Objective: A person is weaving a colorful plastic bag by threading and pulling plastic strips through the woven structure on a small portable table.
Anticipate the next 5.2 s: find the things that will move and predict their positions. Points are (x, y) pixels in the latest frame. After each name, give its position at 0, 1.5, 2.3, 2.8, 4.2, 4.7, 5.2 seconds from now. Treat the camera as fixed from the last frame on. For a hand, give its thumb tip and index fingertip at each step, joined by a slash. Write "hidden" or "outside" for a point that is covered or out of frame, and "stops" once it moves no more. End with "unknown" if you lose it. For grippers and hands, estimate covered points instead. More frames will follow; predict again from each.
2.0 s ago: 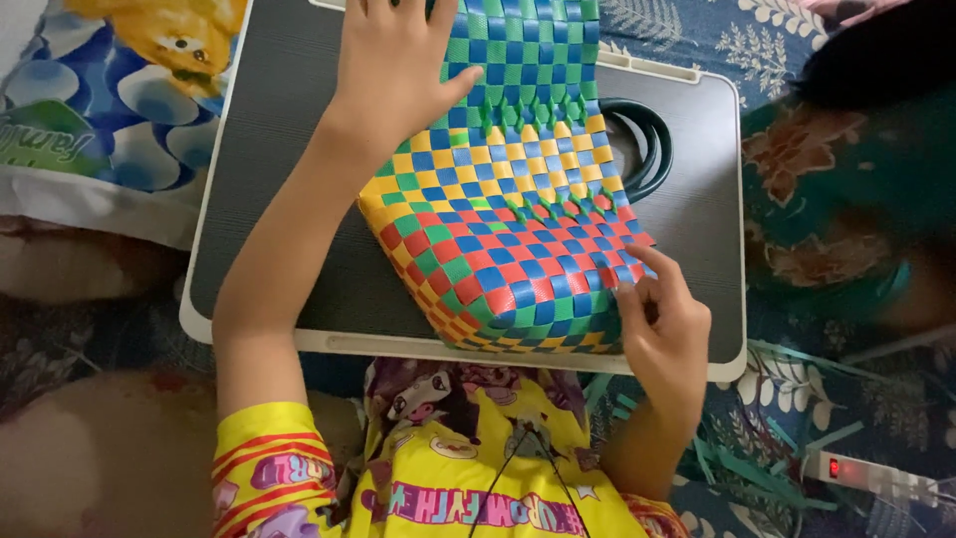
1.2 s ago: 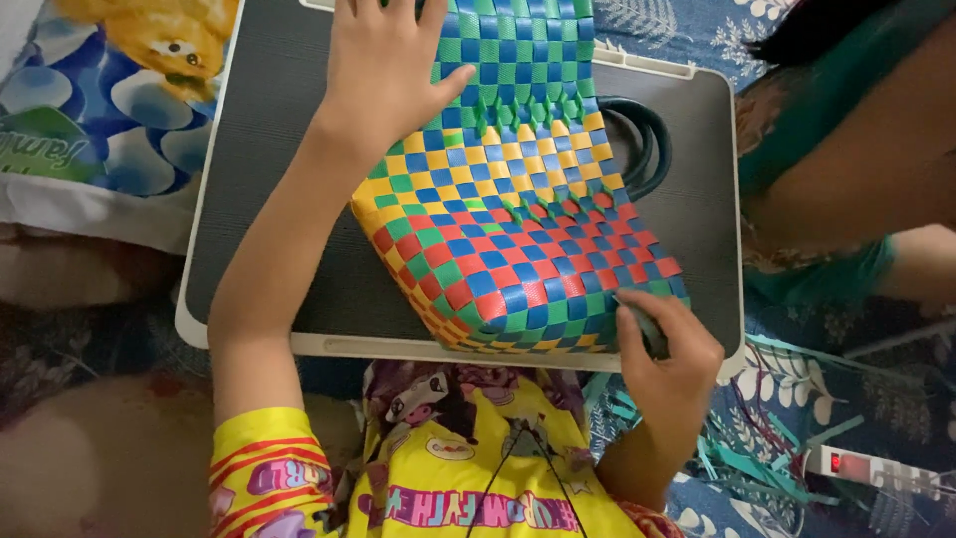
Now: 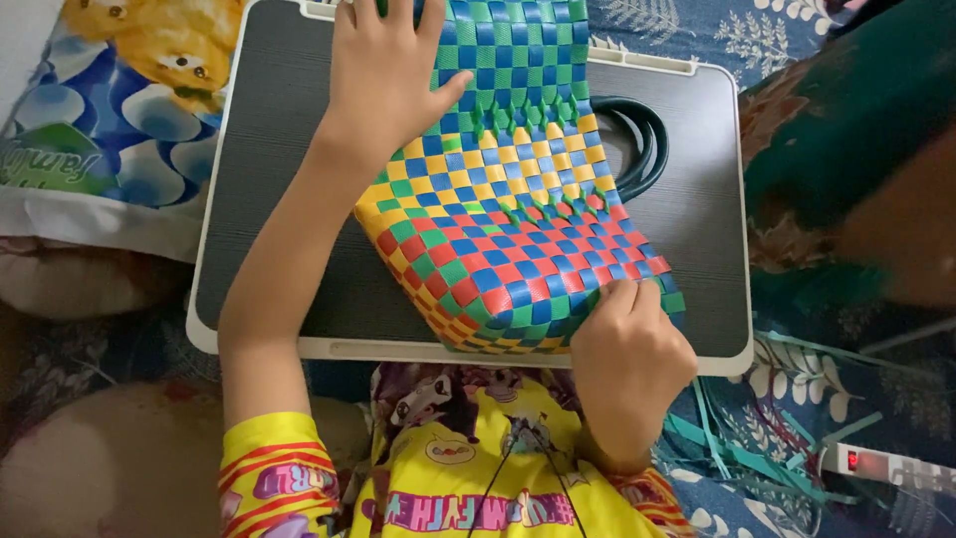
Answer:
light teal plastic strip: hidden hidden hidden (622, 313) (671, 330) (646, 317) (643, 305)
left hand: (469, 62)/outside (458, 70)/outside (455, 73)/outside (452, 71)/outside (460, 71)/outside stops
right hand: (608, 278)/(612, 312) (618, 301)/(612, 303) (608, 284)/(607, 281) (607, 311)/(613, 293) (662, 315)/(697, 321) (640, 325)/(632, 289) (646, 330)/(649, 290)

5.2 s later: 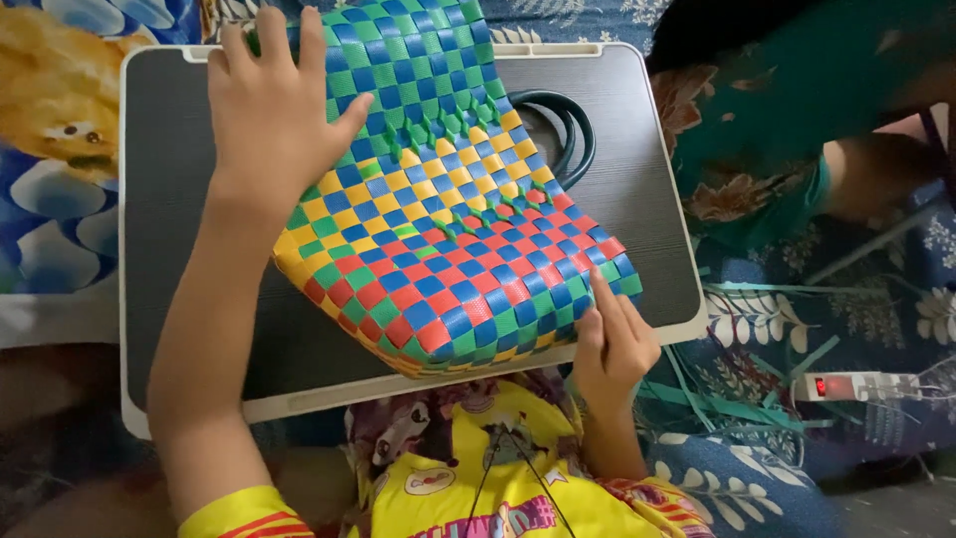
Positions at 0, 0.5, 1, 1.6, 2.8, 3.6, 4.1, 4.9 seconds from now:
light teal plastic strip: (591, 293) (588, 282) (579, 300) (568, 300) (561, 297) (584, 320) (583, 313) (572, 317)
right hand: (600, 315)/(595, 277) (595, 312)/(594, 293) (591, 321)/(580, 290) (593, 319)/(573, 304) (560, 304)/(566, 305) (590, 351)/(599, 329) (589, 328)/(597, 319) (574, 345)/(583, 320)

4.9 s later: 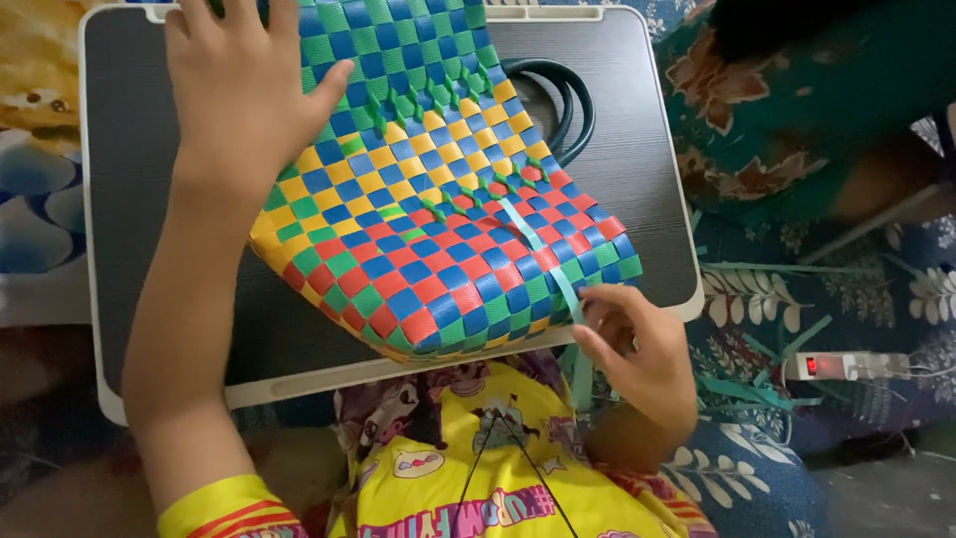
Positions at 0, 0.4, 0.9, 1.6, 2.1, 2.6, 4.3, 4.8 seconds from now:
multicolored woven plastic bag: (427, 169) (426, 169) (426, 171) (427, 172) (426, 172) (429, 170) hidden (393, 161)
light teal plastic strip: (572, 302) (572, 302) (562, 283) (565, 293) (555, 278) (545, 250) (539, 239) (528, 226)
right hand: (574, 332)/(583, 305) (582, 331)/(593, 352) (569, 298)/(593, 339) (577, 333)/(600, 364) (571, 315)/(578, 341) (572, 301)/(596, 341) (583, 356)/(605, 371) (589, 323)/(601, 347)

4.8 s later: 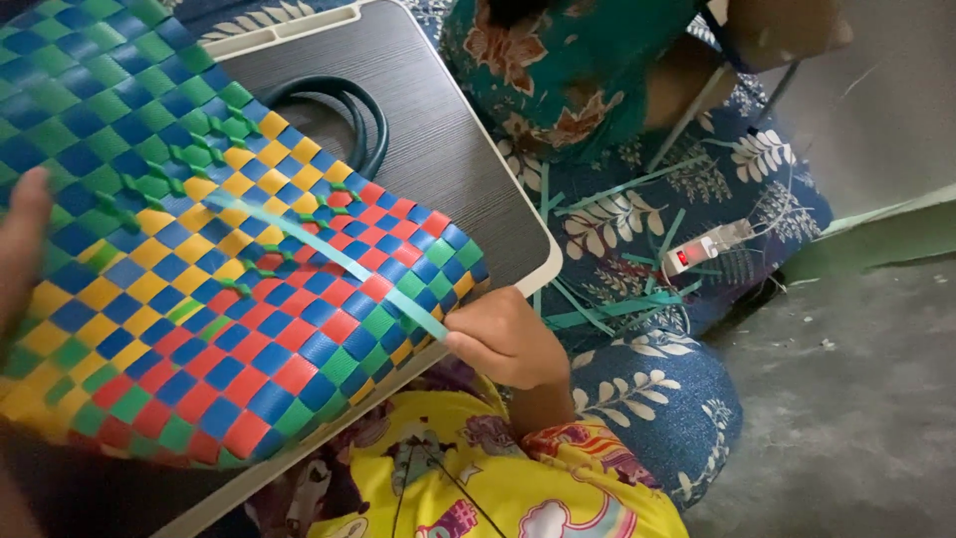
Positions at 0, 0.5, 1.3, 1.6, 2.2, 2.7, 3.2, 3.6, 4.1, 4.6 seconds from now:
multicolored woven plastic bag: (202, 239) (211, 250) (229, 246) stops
light teal plastic strip: (351, 266) (347, 266) (351, 257) (351, 253) (356, 251) (334, 246) (346, 237) (352, 239) (343, 243) (291, 230)
left hand: (48, 169)/(64, 209) (31, 161)/outside (44, 159)/outside (45, 161)/outside (60, 162)/outside (50, 161)/outside (48, 160)/outside (51, 157)/outside (46, 159)/outside (45, 159)/outside
right hand: (446, 336)/(472, 349) (438, 324)/(470, 342) (423, 324)/(453, 350) (421, 321)/(453, 349) (407, 294)/(451, 330) (442, 318)/(471, 341) (415, 310)/(452, 340) (419, 328)/(457, 345) (448, 333)/(471, 349) (432, 310)/(454, 325)

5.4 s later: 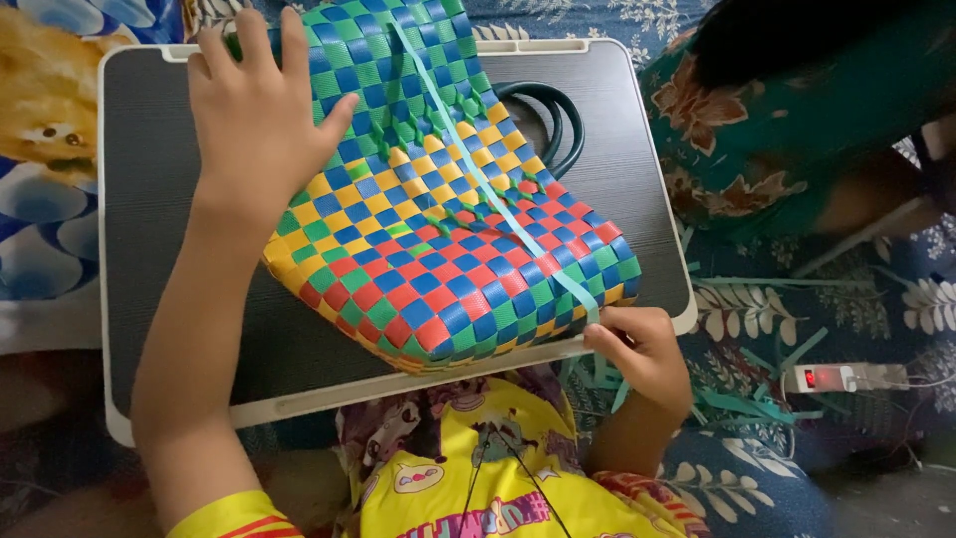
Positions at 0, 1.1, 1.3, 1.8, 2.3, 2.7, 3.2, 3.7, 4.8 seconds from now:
light teal plastic strip: (494, 202) (481, 189) (479, 187) (488, 194) (496, 198) (497, 201) (496, 203) (512, 195) (555, 191)
left hand: (349, 90)/(284, 10) (348, 87)/(281, 2) (348, 89)/(282, 5) (350, 86)/outside (350, 86)/outside (350, 86)/outside (350, 85)/outside (354, 88)/outside (507, 104)/(518, 98)
right hand: (587, 335)/(596, 356) (568, 302)/(586, 343) (570, 319)/(582, 344) (569, 350)/(582, 354) (597, 348)/(604, 379) (593, 331)/(607, 366) (583, 326)/(607, 362) (584, 310)/(596, 348) (580, 321)/(588, 344)

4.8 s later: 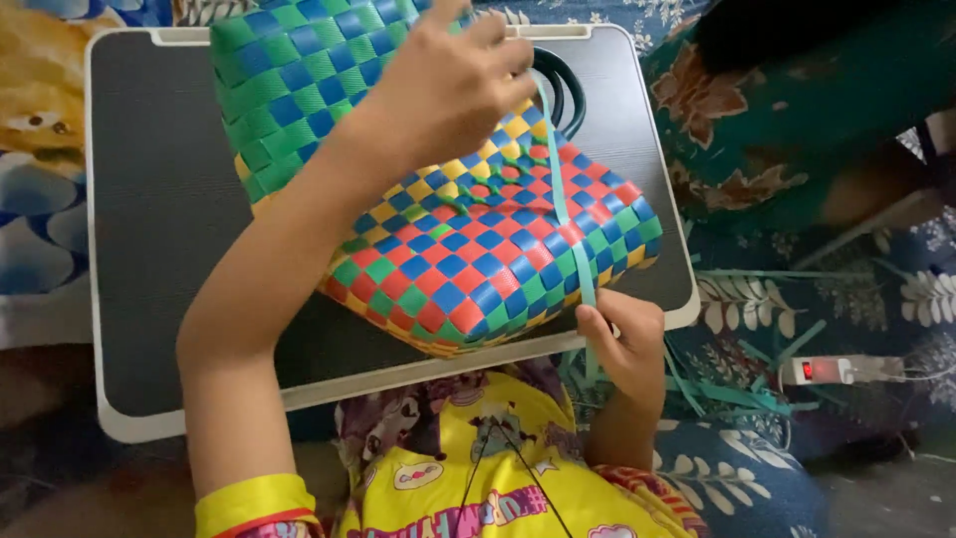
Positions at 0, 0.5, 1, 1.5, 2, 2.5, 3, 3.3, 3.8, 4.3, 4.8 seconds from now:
light teal plastic strip: (557, 179) (541, 168) (537, 174) (541, 177) (548, 185) (546, 184) (550, 185) (550, 180) stops
left hand: (508, 88)/(520, 82) (457, 114)/(483, 94) (415, 68)/(472, 57) (366, 93)/(440, 72) (385, 102)/(467, 62) (398, 78)/(402, 78) (410, 45)/(406, 65) (462, 75)/(453, 64) (469, 90)/(471, 81) (375, 60)/(423, 49) (439, 71)/(461, 57)
right hand: (582, 314)/(589, 338) (587, 310)/(583, 335) (579, 304)/(577, 331) (581, 301)/(575, 328) stops

